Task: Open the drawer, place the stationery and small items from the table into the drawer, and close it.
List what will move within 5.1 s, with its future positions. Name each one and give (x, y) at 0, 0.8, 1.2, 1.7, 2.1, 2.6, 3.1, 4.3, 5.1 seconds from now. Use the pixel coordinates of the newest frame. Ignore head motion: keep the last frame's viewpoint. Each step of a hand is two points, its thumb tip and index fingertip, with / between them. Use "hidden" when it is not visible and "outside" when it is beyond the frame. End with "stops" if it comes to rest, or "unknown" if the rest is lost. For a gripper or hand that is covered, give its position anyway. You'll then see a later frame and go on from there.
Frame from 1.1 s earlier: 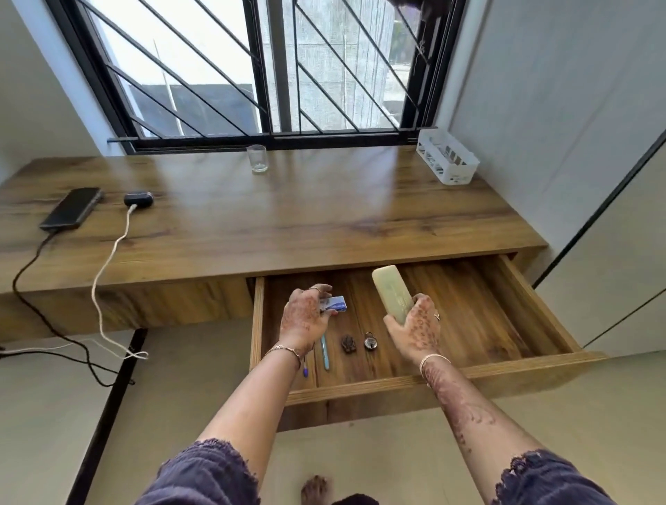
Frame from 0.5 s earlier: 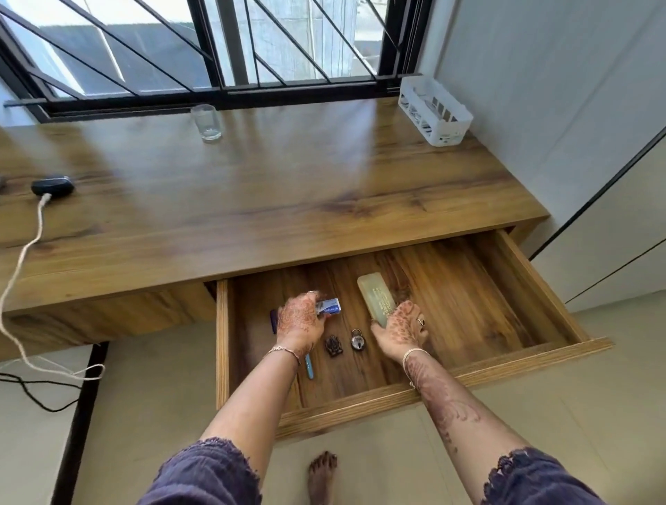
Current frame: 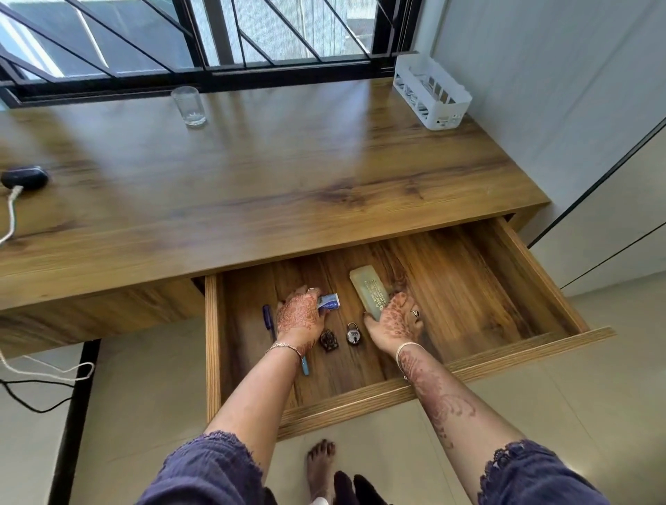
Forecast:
small clear glass: (189, 106) (189, 106) (189, 106) (189, 106) (188, 108) (204, 106) (294, 193) (432, 283) (429, 279)
left hand: (325, 307)/(318, 291) (259, 248)/(254, 240) (184, 142)/(186, 137) (187, 114)/(167, 109) (198, 116)/(186, 112) (218, 118)/(198, 108) (311, 202)/(277, 188) (436, 299)/(420, 276) (434, 287)/(409, 274)
right hand: (366, 311)/(408, 291) (282, 248)/(305, 200) (200, 148)/(226, 102) (183, 123)/(203, 90) (194, 120)/(202, 102) (208, 124)/(220, 105) (290, 216)/(307, 185) (432, 299)/(444, 274) (422, 298)/(434, 269)

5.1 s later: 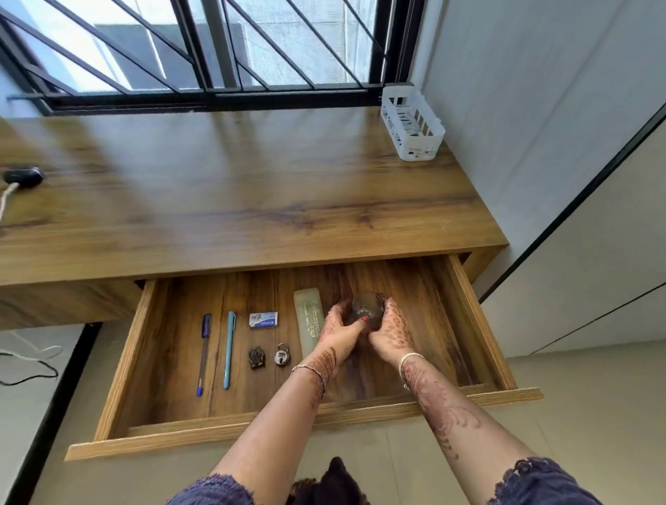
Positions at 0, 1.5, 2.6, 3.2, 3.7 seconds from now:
small clear glass: (365, 310) (360, 333) hidden hidden hidden
wooden desk drawer: (307, 349) (310, 377) (312, 298) (309, 281) (305, 281)
left hand: (367, 319)/(350, 302) (224, 463)/(231, 446) (244, 322)/(246, 323) (248, 278)/(261, 276) (249, 274)/(262, 273)
right hand: (359, 329)/(381, 300) (372, 418)/(358, 413) (358, 304)/(351, 310) (350, 268)/(337, 281) (342, 261)/(328, 270)

